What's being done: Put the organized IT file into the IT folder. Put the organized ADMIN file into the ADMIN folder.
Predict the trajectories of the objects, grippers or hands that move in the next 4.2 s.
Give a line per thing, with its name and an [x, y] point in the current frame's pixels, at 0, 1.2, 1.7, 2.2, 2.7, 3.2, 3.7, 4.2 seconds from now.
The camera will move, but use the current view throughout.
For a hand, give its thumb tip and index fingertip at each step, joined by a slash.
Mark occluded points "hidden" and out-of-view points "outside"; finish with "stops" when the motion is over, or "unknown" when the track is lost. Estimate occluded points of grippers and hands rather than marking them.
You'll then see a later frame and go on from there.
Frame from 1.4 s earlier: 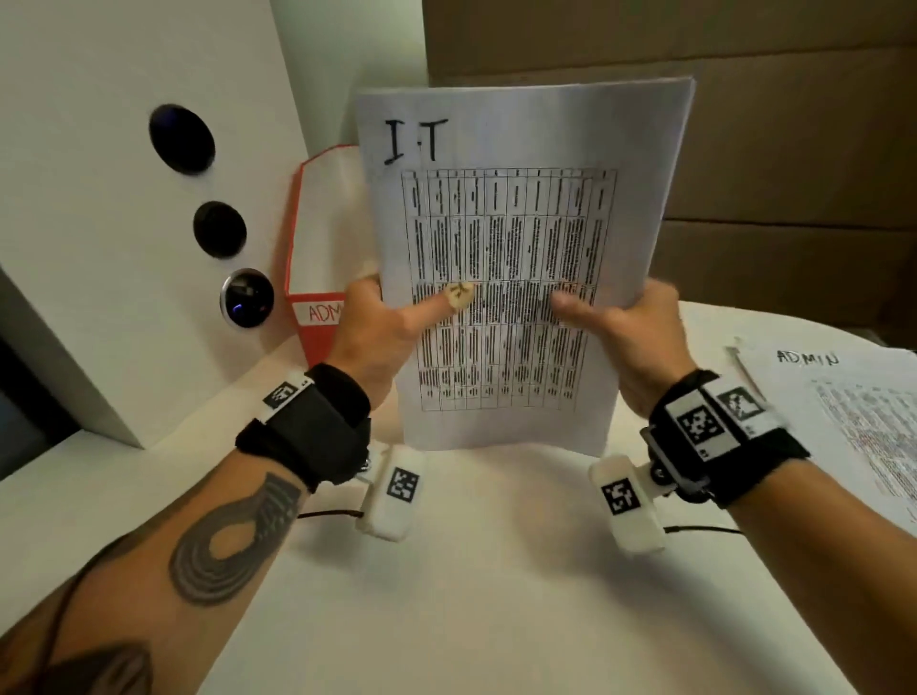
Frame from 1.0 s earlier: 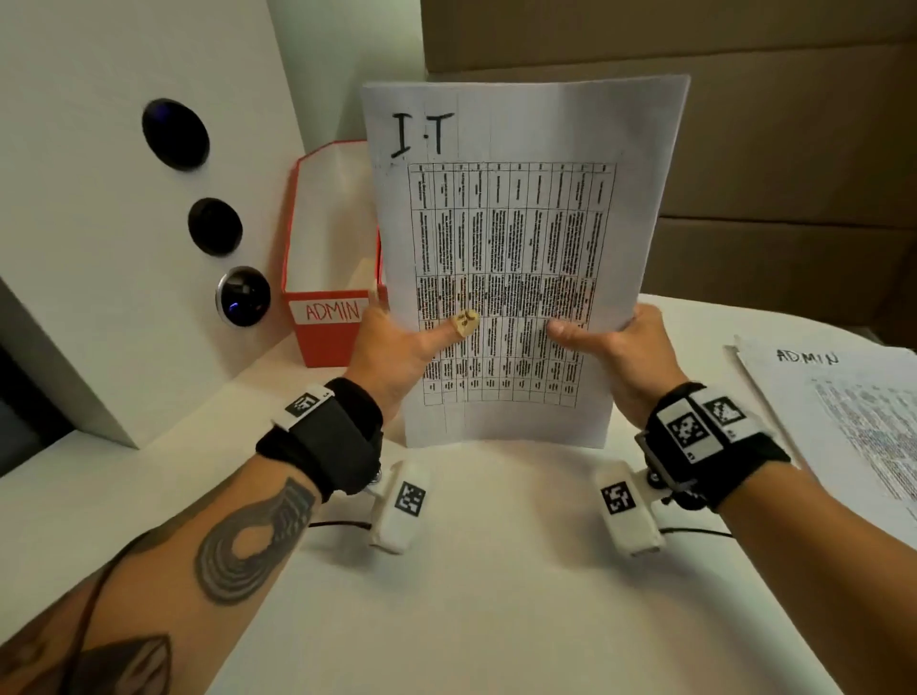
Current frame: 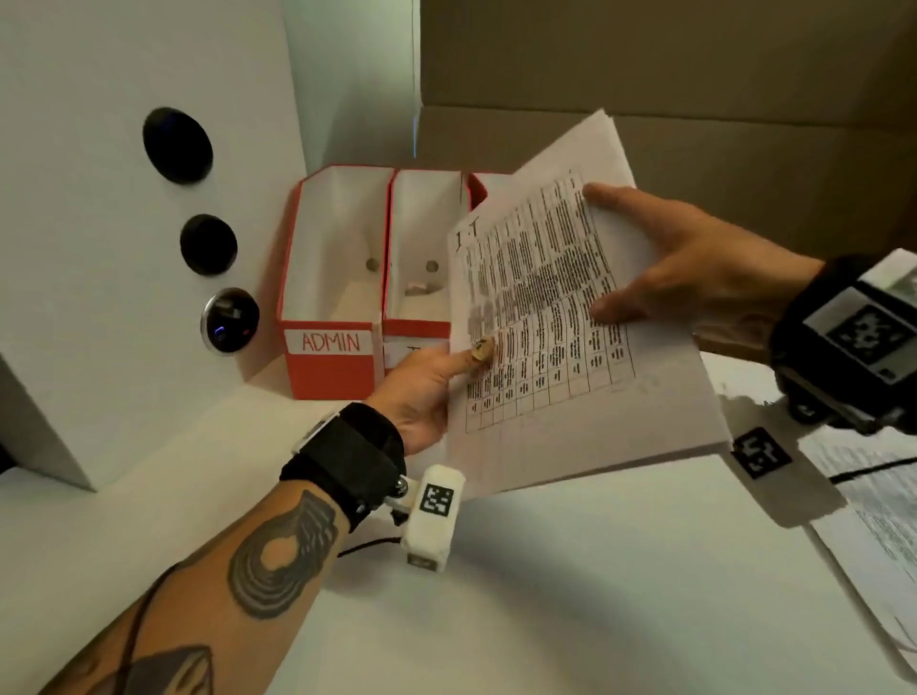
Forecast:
paper stack labeled I.T: [562, 308] [441, 293] [441, 293] [441, 293] [441, 293] [441, 293] hidden hidden
paper stack labeled ADMIN: [881, 537] [881, 537] hidden hidden hidden hidden [661, 342] [621, 334]
left hand: [491, 348]/[499, 358] [448, 402]/[437, 410] unknown
right hand: [595, 319]/[581, 196] [448, 182]/[448, 178] unknown

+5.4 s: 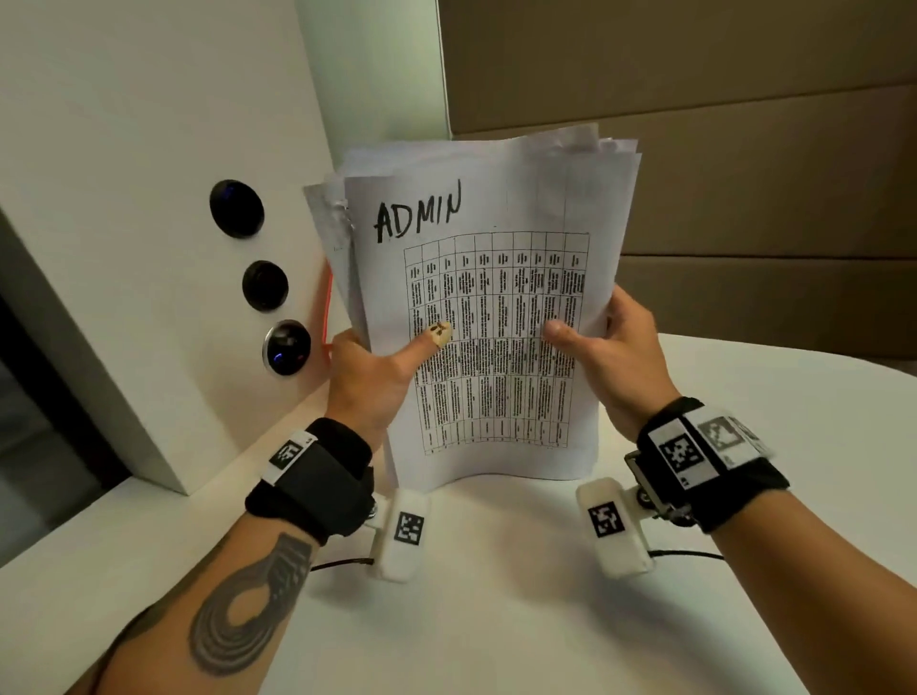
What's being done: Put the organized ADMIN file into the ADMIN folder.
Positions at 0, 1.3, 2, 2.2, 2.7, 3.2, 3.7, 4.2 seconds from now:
paper stack labeled ADMIN: [484, 312] [522, 325] [510, 397] [512, 396] [521, 400] [498, 322] [582, 233] [494, 280]
left hand: [443, 335]/[435, 323] [366, 367]/[370, 335] [393, 398]/[384, 355] [408, 398]/[398, 354] [418, 420]/[396, 379] [432, 230]/[426, 233] [412, 306]/[389, 277] [382, 338]/[372, 293]
right hand: [546, 326]/[559, 284] [625, 335]/[628, 302] [610, 387]/[606, 350] [609, 388]/[601, 342] [626, 374]/[614, 347] [552, 285]/[579, 282] [633, 260]/[643, 248] [673, 340]/[659, 307]

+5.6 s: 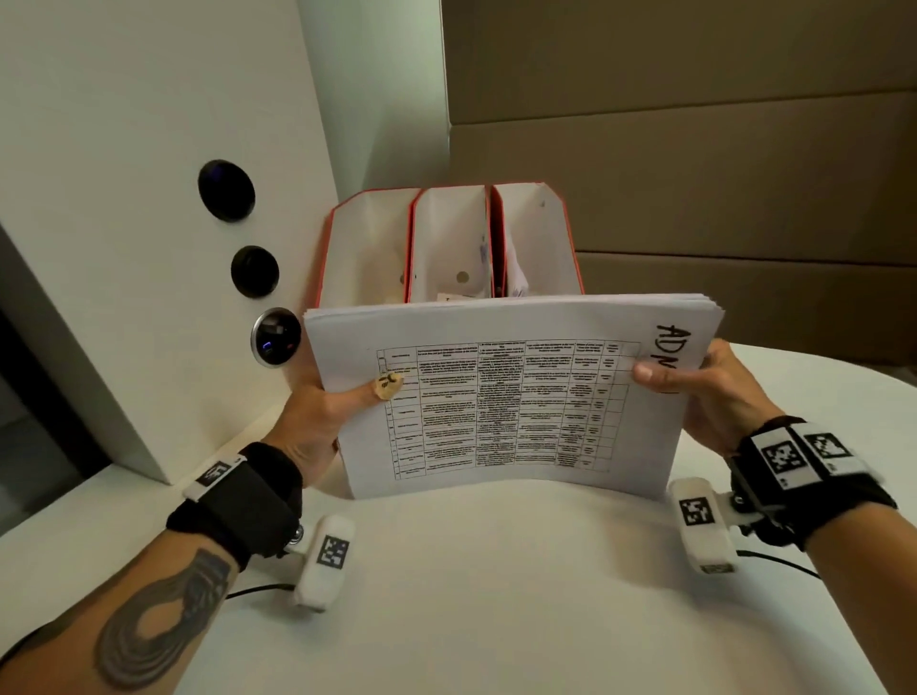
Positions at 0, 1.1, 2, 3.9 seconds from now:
paper stack labeled ADMIN: [509, 396] [508, 270] [508, 309] [385, 285]
left hand: [401, 382]/[389, 348] [470, 236]/[425, 247] [461, 351]/[452, 326] [382, 437]/[375, 435]
right hand: [628, 382]/[618, 345] [677, 194]/[696, 168] [533, 348]/[543, 324] [374, 241]/[382, 231]

